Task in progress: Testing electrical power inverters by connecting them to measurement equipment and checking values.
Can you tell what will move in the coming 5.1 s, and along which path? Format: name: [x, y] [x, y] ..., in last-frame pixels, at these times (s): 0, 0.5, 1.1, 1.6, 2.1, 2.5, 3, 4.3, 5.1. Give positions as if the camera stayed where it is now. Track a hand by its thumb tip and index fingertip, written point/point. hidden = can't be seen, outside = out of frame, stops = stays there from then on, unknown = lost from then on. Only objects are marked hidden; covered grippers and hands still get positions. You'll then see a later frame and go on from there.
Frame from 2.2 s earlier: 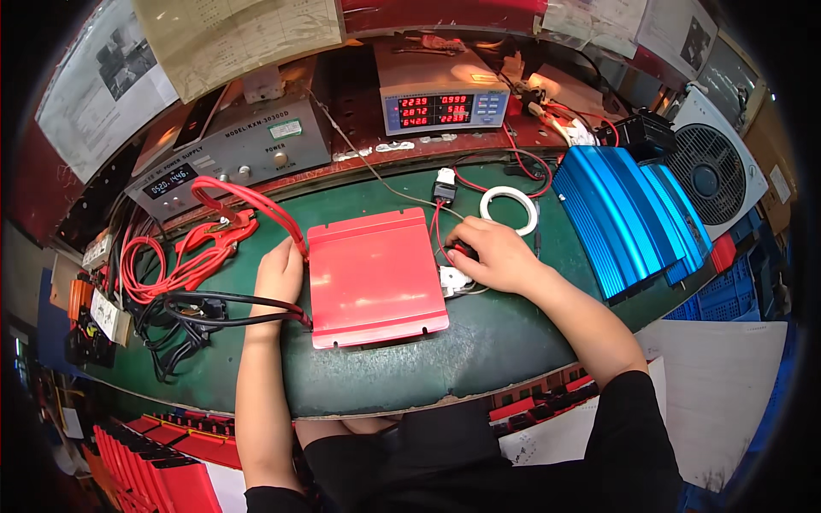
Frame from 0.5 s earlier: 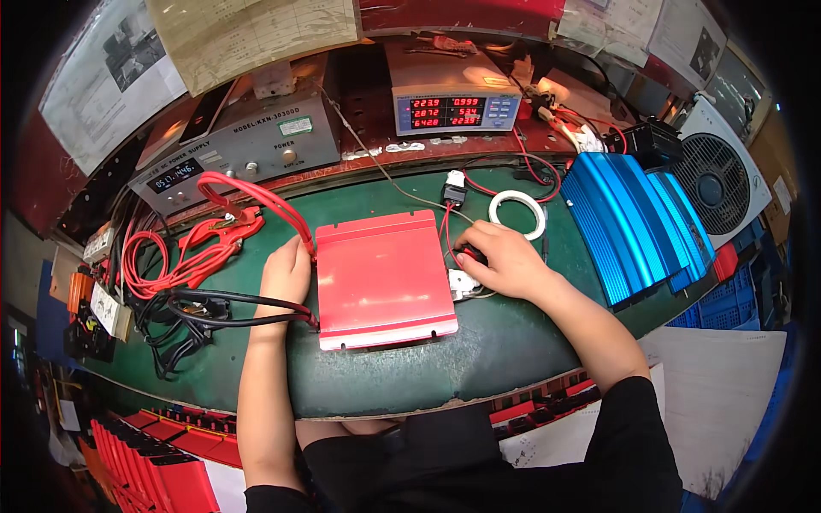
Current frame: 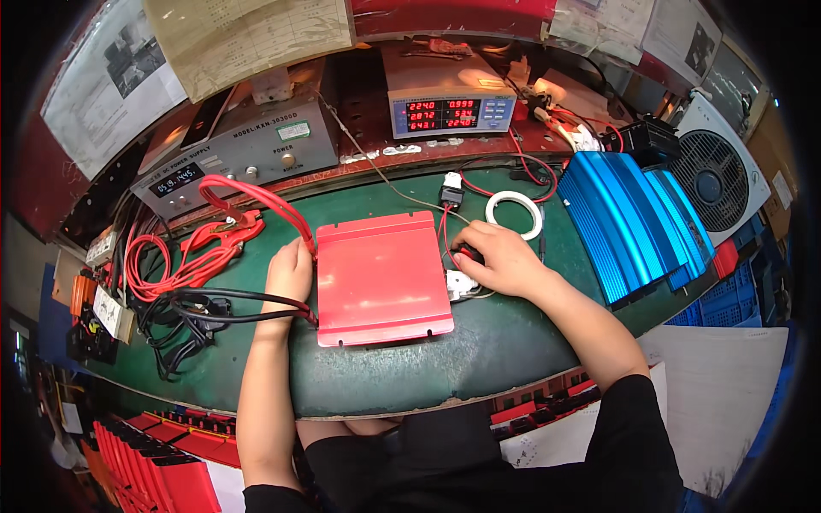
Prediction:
thick red test lead: [257, 192] [257, 192] [257, 192] [257, 192] [257, 192] [257, 192] [257, 192] [253, 132] [266, 150]
thick black test lead: [245, 305] [245, 305] [245, 305] [245, 305] [245, 305] [245, 305] [245, 305] [261, 254] [244, 274]
left hand: [304, 239]/[307, 251] [301, 242]/[309, 255] [297, 244]/[298, 261] [301, 242]/[304, 255] [274, 265]/[272, 261] [392, 375]/[394, 331] [427, 350]/[424, 305] [319, 235]/[321, 243] [291, 306]/[303, 312]
right hand: [460, 258]/[461, 246] [461, 257]/[463, 245] [458, 256]/[459, 245] [457, 254]/[459, 242] [454, 241]/[460, 229] [451, 323]/[456, 321] [453, 316]/[458, 317] [312, 178]/[323, 170] [313, 327]/[317, 313]

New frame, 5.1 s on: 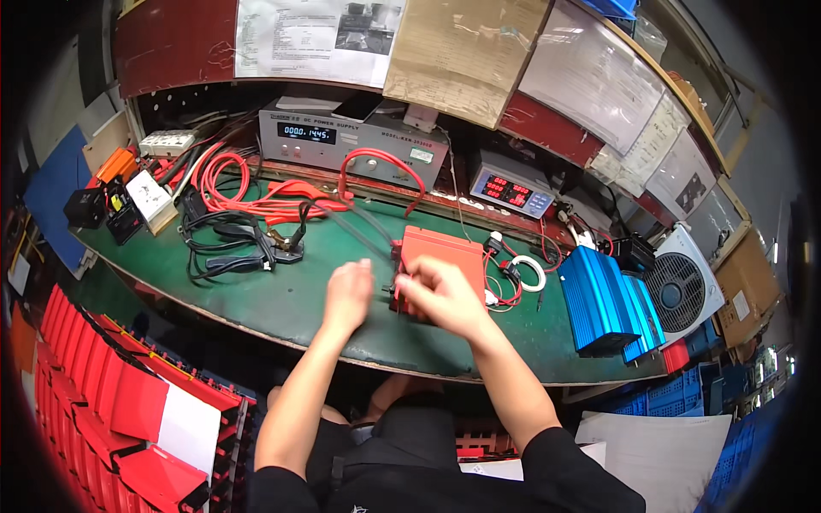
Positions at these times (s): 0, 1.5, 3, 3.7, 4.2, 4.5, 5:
red power inverter: [443, 269] [454, 271] [372, 446] [392, 436] [393, 439] [389, 437] [392, 446]
thick black test lead: [355, 226] [390, 240] stops
white plug with red wires and switch: [491, 298] [504, 292] [511, 296] stops
left hand: [368, 270]/[366, 282] [459, 313]/[460, 296] [325, 432]/[343, 432] [355, 429]/[354, 425] [352, 426]/[358, 429] [351, 425]/[353, 425] [366, 421]/[364, 417]
right hand: [410, 280]/[409, 275] [505, 284]/[511, 285] [405, 459]/[389, 410] [434, 416]/[417, 406] [431, 416]/[419, 417] [432, 412]/[415, 415] [449, 400]/[427, 409]

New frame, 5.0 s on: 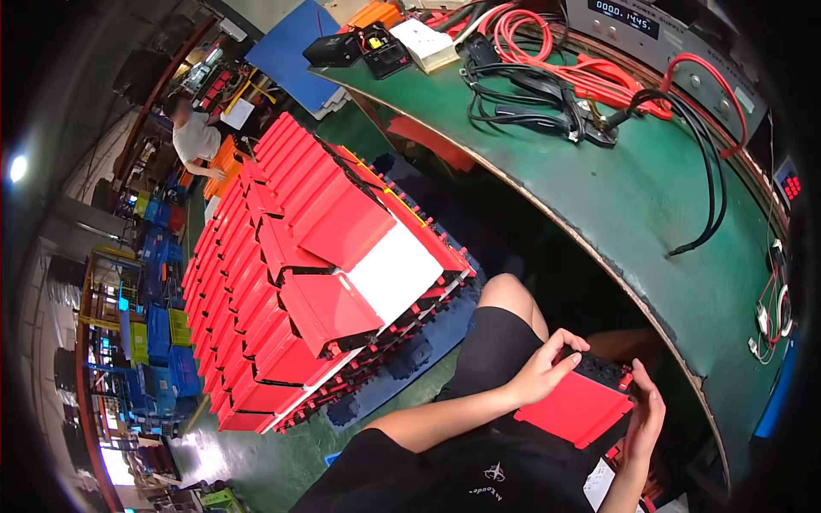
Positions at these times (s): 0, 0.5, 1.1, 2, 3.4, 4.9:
red power inverter: [580, 399] [579, 395] [577, 398] [581, 404] [546, 366] hidden
left hand: [576, 356]/[578, 351] [576, 349]/[578, 350] [575, 354]/[578, 356] [583, 376]/[584, 377] [518, 355]/[506, 314] [484, 209]/[521, 214]
right hand: [657, 387]/[632, 382] [656, 386]/[636, 371] [642, 386]/[632, 373] [629, 407]/[631, 396] [623, 379]/[616, 348] [600, 388]/[598, 377]

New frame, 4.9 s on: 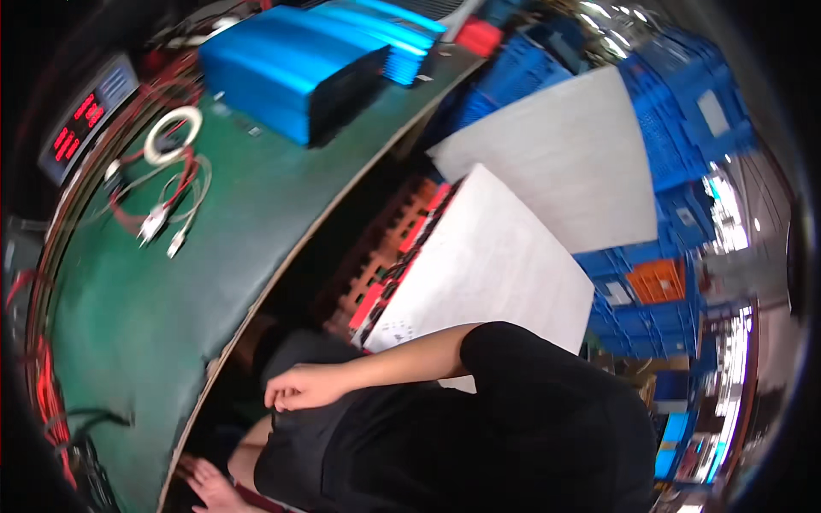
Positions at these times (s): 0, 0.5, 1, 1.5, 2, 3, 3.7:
red power inverter: hidden hidden hidden hidden hidden [414, 316] [283, 234]
white divider sheet: [488, 276] [506, 297] [503, 307] [641, 235] [572, 191] stops
left hand: [185, 510]/[176, 470] [141, 395]/[148, 358] [133, 343]/[146, 309] [156, 295]/[173, 268] [135, 470]/[122, 440] [138, 477]/[127, 451] [238, 441]/[242, 432]
right hand: [284, 402]/[276, 402] [452, 376]/[447, 399] [454, 387]/[440, 391] [612, 247]/[653, 229] [416, 309]/[415, 284] [438, 307]/[443, 301] [353, 228]/[327, 226]

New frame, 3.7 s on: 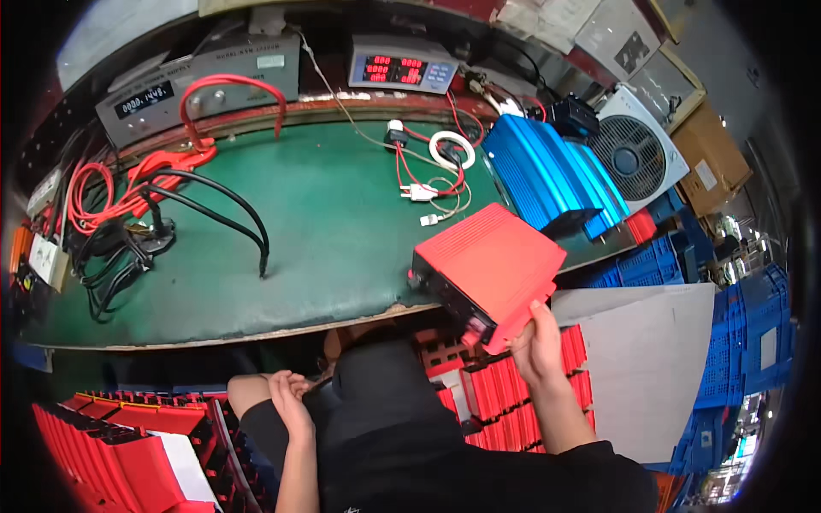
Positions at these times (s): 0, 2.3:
red power inverter: [489, 273] [290, 206]
left hand: [277, 375]/[286, 373] [233, 197]/[227, 181]
right hand: [536, 300]/[517, 288] [333, 198]/[359, 200]

